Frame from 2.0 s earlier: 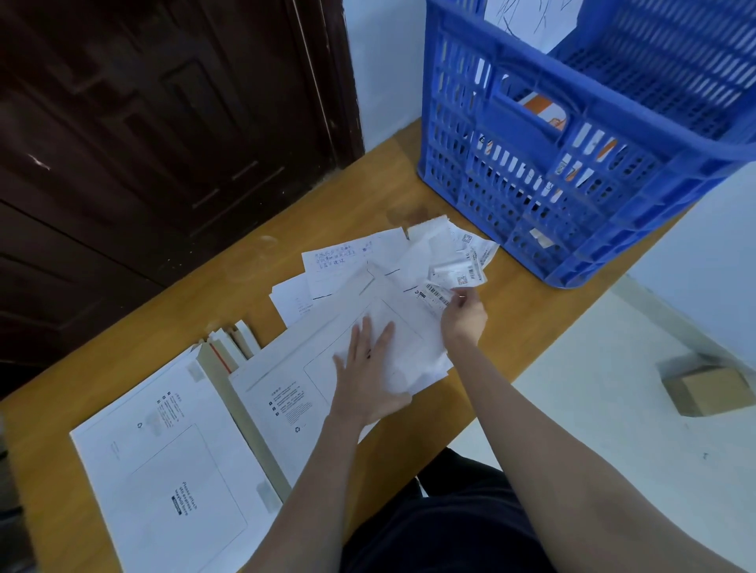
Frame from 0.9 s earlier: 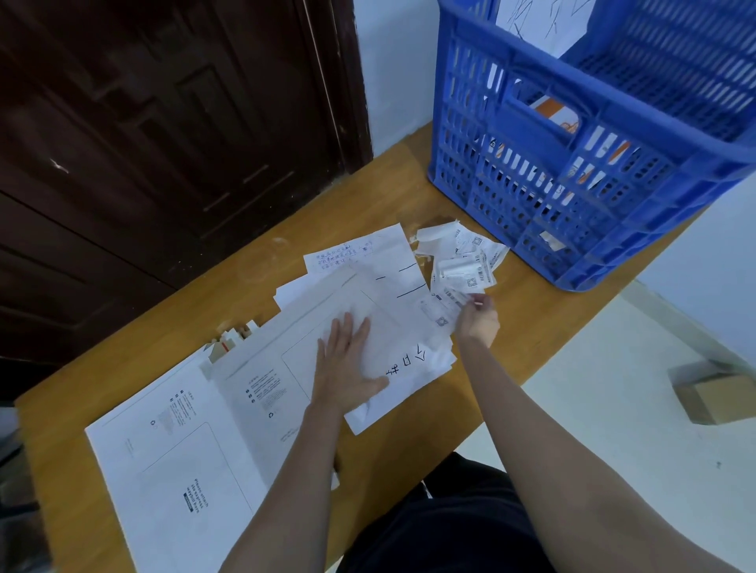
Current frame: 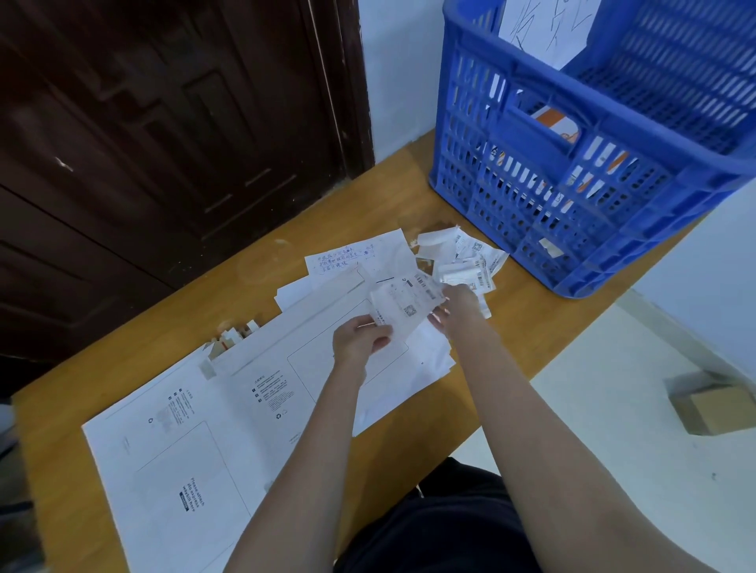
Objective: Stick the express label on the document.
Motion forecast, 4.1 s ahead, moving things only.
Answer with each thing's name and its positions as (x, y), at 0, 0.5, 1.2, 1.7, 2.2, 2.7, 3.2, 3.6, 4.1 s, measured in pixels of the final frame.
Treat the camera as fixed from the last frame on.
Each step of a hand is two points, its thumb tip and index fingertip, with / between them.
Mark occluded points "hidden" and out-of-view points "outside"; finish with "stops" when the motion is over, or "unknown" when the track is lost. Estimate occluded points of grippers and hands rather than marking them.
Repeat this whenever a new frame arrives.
express label with barcode: (405, 301) (372, 306) (366, 312) (367, 316) (361, 311) (353, 297) stops
left hand: (393, 333)/(383, 323) (365, 320)/(359, 308) (355, 304)/(362, 309) (354, 309)/(363, 311) (349, 302)/(352, 309) (336, 292)/(355, 309) (337, 294)/(356, 309) (335, 286)/(349, 304) (334, 291)/(348, 304)
right hand: (447, 298)/(435, 291) (366, 281)/(377, 299) (365, 312)/(368, 309) (369, 306)/(371, 310) (366, 294)/(362, 319) (352, 291)/(349, 316) (355, 291)/(354, 313) (355, 288)/(356, 305) (354, 286)/(350, 304)

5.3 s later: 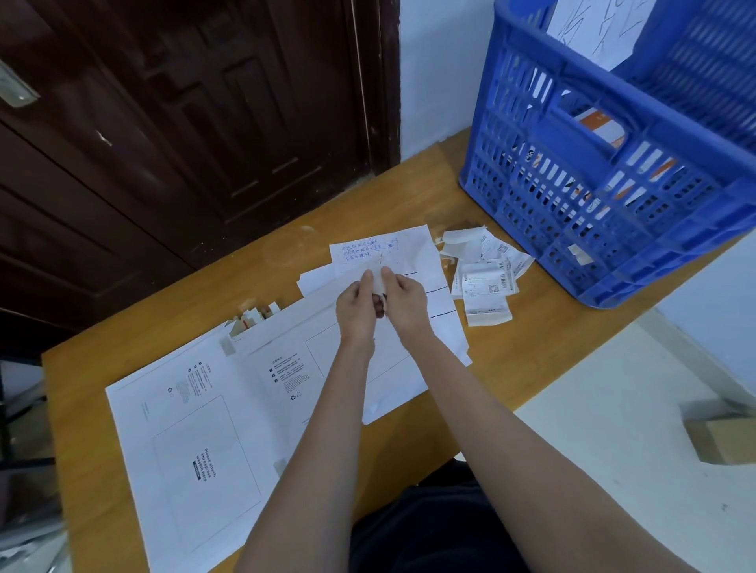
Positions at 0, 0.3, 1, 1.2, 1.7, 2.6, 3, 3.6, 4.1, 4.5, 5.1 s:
express label with barcode: (378, 285) (377, 289) (375, 293) (378, 300) (377, 301) (375, 301) (375, 295) (377, 288) (371, 292) (374, 295) (379, 303)
left hand: (369, 274)/(384, 292) (367, 278)/(383, 292) (360, 277)/(378, 294) (365, 281)/(380, 290) (361, 279)/(372, 288) (361, 277)/(374, 286) (351, 273)/(371, 275) (352, 271)/(354, 293) (339, 274)/(349, 301) (339, 282)/(353, 306) (336, 298)/(344, 318)
right hand: (386, 270)/(378, 300) (386, 271)/(379, 297) (377, 275)/(377, 290) (377, 281)/(380, 291) (387, 272)/(376, 291) (368, 276)/(375, 289) (385, 270)/(389, 282) (391, 251)/(374, 281) (369, 267)/(374, 285) (383, 264)/(383, 282) (385, 279)/(388, 293)

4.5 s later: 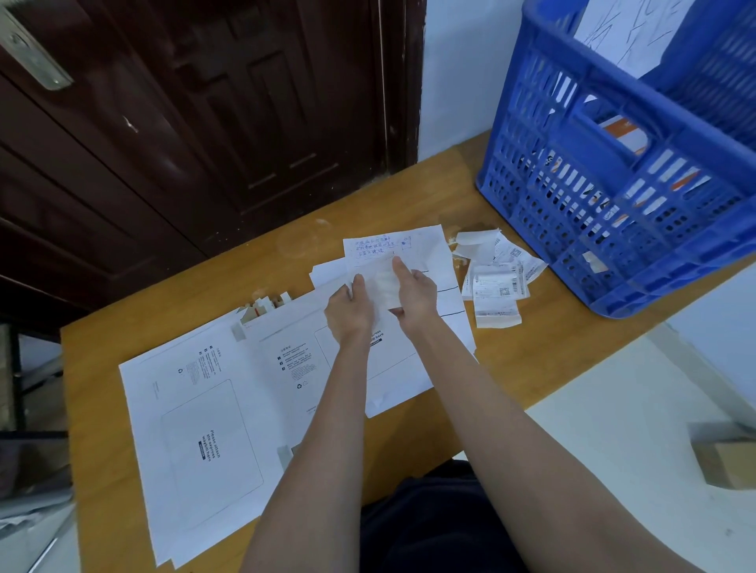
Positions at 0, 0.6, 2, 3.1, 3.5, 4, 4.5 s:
express label with barcode: (385, 289) (390, 298) (406, 302) (461, 287) (491, 289) (513, 282) (430, 295)
translucent label backing paper: hidden (366, 305) (354, 314) (405, 328) (432, 282) (458, 264) (440, 254)
left hand: (352, 274)/(364, 299) (348, 290)/(354, 311) (321, 310)/(326, 323) (408, 300)/(392, 326) (423, 273)/(429, 284) (476, 270)/(480, 254) (419, 291)/(429, 291)
right hand: (396, 259)/(395, 277) (397, 274)/(400, 289) (414, 280)/(421, 291) (471, 261)/(462, 271) (499, 264)/(493, 273) (530, 254)/(516, 269) (411, 293)/(419, 291)

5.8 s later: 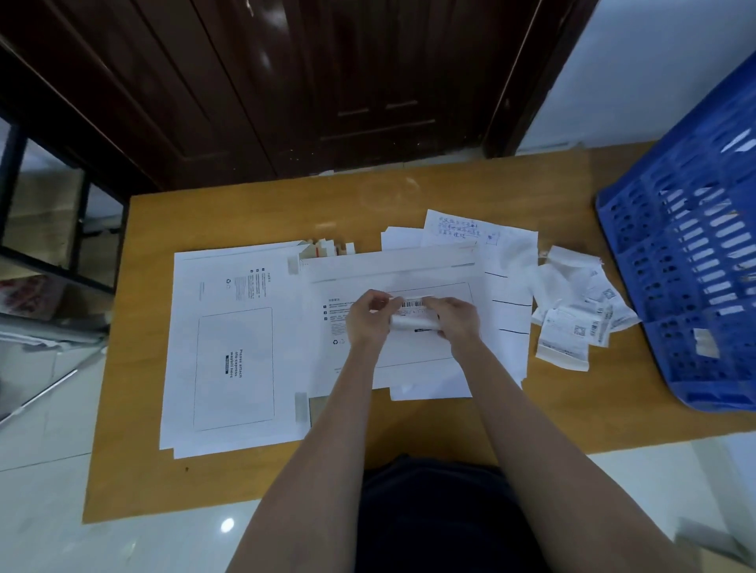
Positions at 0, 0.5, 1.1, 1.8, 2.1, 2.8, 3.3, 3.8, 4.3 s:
right hand: (426, 299)/(426, 308) (440, 290)/(444, 291) (441, 290)/(441, 290) (434, 283)/(440, 294) (433, 281)/(439, 293) (433, 283)/(440, 293) (415, 285)/(449, 291) (437, 282)/(450, 289) (433, 291)/(450, 313)

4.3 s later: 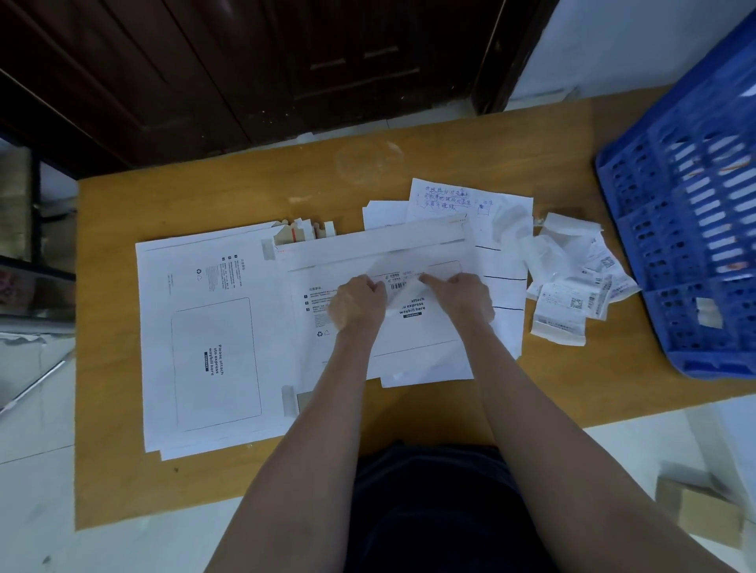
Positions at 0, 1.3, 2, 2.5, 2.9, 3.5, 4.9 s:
white and orange express envelope: (378, 301) (378, 301) (378, 301) (378, 301) (380, 306) (380, 302) (367, 223)
express label with barcode: (400, 289) (415, 312) (415, 319) (417, 321) (417, 324) (408, 308) hidden
left hand: (373, 282)/(375, 296) (413, 324)/(413, 326) (410, 355)/(389, 328) (407, 359)/(350, 321) (372, 329)/(361, 325) (485, 284)/(467, 269) (292, 160)/(315, 168)
right hand: (422, 271)/(440, 293) (441, 337)/(446, 328) (425, 353)/(448, 337) (455, 358)/(453, 342) (472, 330)/(493, 311) (498, 283)/(489, 291) (457, 221)/(442, 257)

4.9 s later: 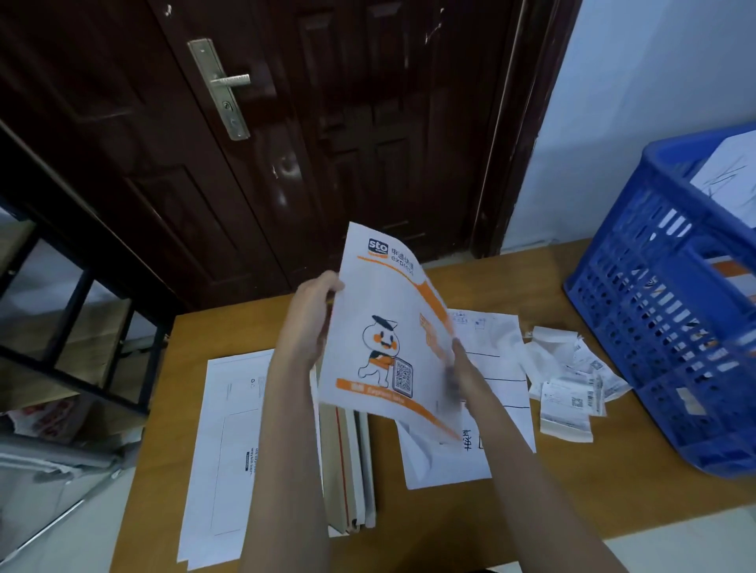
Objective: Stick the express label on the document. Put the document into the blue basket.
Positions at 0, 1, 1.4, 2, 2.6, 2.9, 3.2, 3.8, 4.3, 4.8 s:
white and orange express envelope: (387, 337) (483, 295) (692, 258) outside outside outside (748, 299) (723, 313) (704, 306) (704, 306)
left hand: (343, 286)/(356, 290) (395, 276)/(397, 272) (556, 212)/(566, 207) outside outside/(726, 236) (735, 276)/(707, 274) (696, 306)/(676, 308) (683, 313)/(629, 318) (735, 255)/(736, 285) outside
right hand: (453, 328)/(449, 361) (598, 270)/(635, 287) outside outside outside outside outside outside outside outside

